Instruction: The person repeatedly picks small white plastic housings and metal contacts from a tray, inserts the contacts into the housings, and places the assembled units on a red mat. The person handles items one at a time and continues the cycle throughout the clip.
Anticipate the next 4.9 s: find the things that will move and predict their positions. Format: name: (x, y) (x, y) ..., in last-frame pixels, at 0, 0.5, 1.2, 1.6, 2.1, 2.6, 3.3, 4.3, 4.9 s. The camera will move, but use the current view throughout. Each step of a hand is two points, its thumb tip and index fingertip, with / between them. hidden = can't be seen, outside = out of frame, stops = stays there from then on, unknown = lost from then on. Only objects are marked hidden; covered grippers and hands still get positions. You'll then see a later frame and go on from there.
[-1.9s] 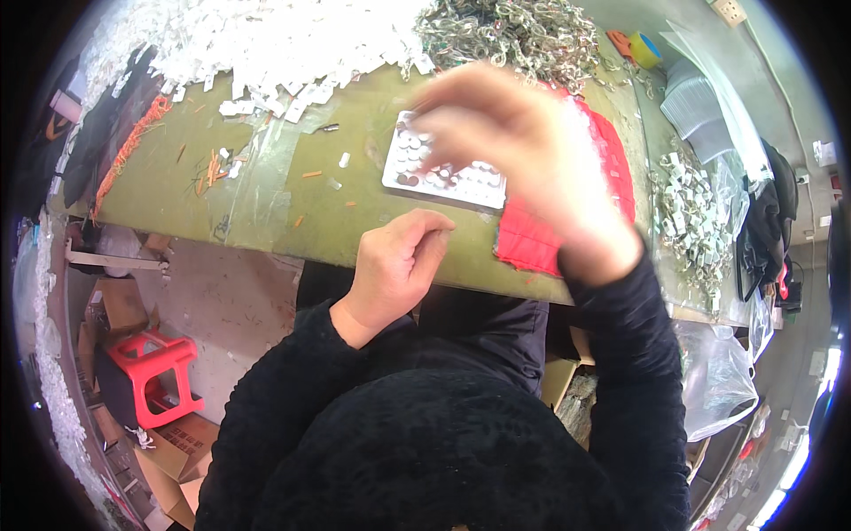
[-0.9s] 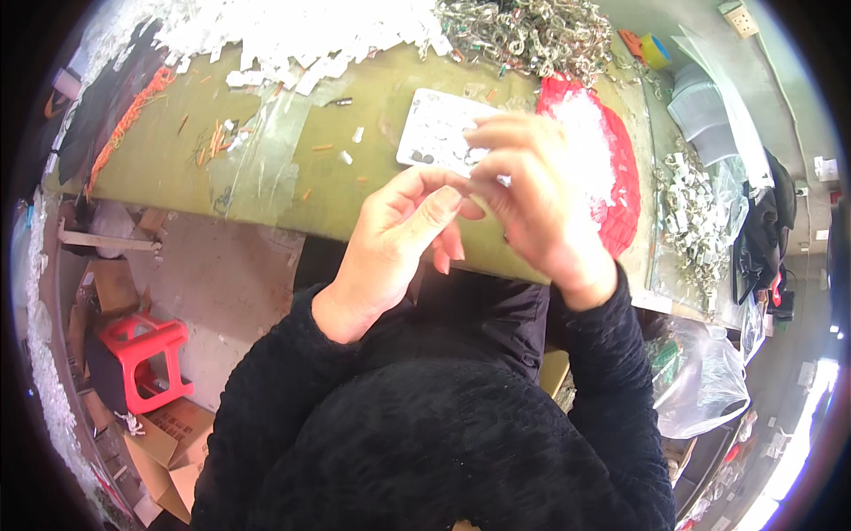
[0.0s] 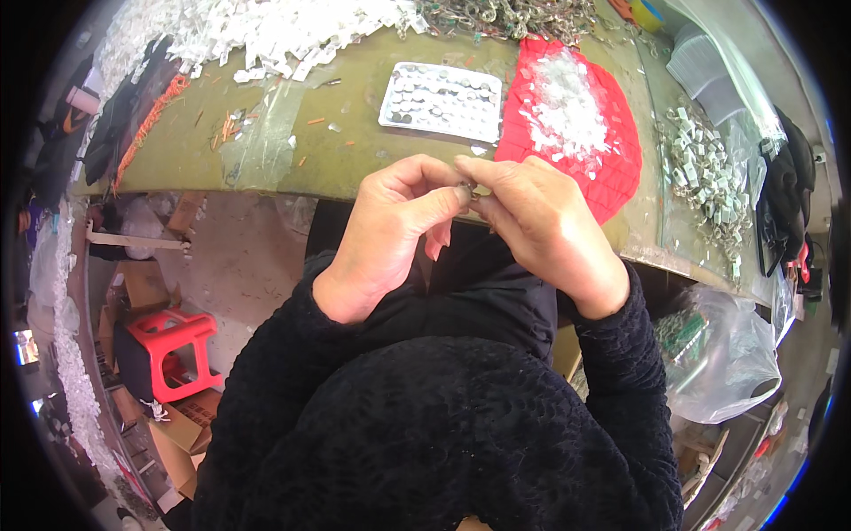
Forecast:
coiled LED wire with small circuit board: (472, 194) (453, 184) (449, 189) (450, 178) (451, 166) (433, 141) (418, 165) (418, 180) (433, 193)
white hinged plastic housing: hidden hidden hidden hidden hidden (327, 97) (398, 154) (386, 162) (400, 174)
left hand: (462, 186)/(458, 192) (457, 187)/(461, 179) (442, 192)/(454, 187) (446, 194)/(454, 201) (367, 110)/(378, 102) (307, 100)/(307, 97) (414, 178)/(427, 154) (399, 180)/(410, 156) (416, 189)/(429, 168)
right hand: (487, 202)/(472, 167) (476, 204)/(457, 164) (468, 199)/(451, 165) (468, 214)/(455, 189) (469, 179)/(461, 160) (448, 150)/(444, 143) (430, 170)/(431, 158) (423, 200)/(427, 185) (447, 195)/(448, 198)

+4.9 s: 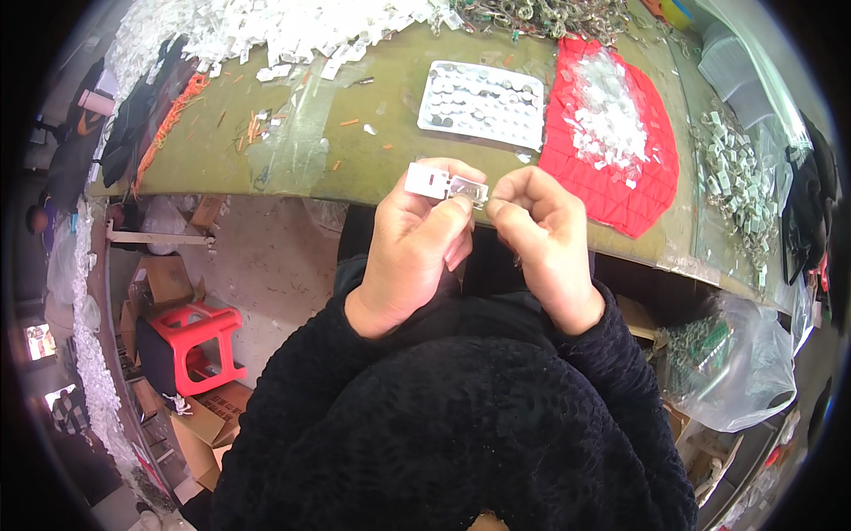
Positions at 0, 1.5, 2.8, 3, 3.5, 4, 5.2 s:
coiled LED wire with small circuit board: (480, 204) (433, 203) (433, 187) (439, 189) (436, 247) (431, 237) (450, 284)
white hinged plastic housing: (445, 185) (401, 139) (416, 133) (425, 140) (440, 202) (418, 184) (445, 246)
left hand: (463, 201)/(476, 179) (390, 148)/(423, 132) (408, 149)/(428, 144) (411, 152)/(429, 147) (430, 222)/(444, 215) (404, 195)/(432, 186) (434, 251)/(454, 239)
right hand: (494, 207)/(495, 209) (495, 127)/(500, 118) (440, 157)/(436, 137) (451, 154)/(448, 137) (441, 230)/(469, 202) (466, 130)/(464, 121) (460, 241)/(448, 221)

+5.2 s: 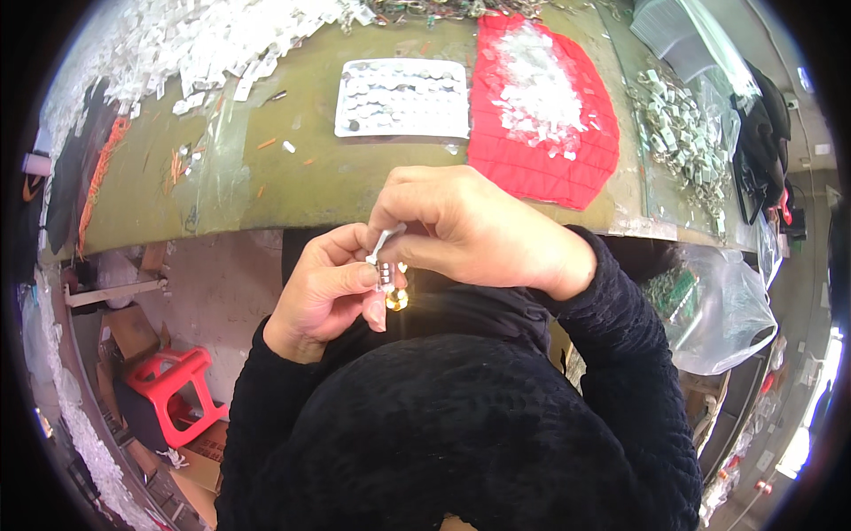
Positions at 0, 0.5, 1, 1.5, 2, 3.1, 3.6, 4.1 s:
coiled LED wire with small circuit board: (395, 296) (409, 286) (423, 275) (435, 264) (447, 255) (450, 295) stops
white hinged plastic housing: (382, 259) (385, 237) (391, 232) (399, 218) (407, 230) (435, 244) (436, 252) (451, 254)
left hand: (371, 266)/(390, 248) (373, 216)/(390, 219) (396, 234)/(400, 204) (407, 222)/(412, 192) (388, 217)/(417, 200) (404, 225)/(447, 227) (421, 232)/(446, 239) (451, 241)/(457, 241)
right hand: (395, 251)/(379, 233) (412, 264)/(390, 240) (421, 268)/(407, 215) (430, 253)/(417, 203) (570, 175)/(575, 158) (457, 235)/(459, 231) (464, 255)/(466, 259) (474, 263)/(459, 235)

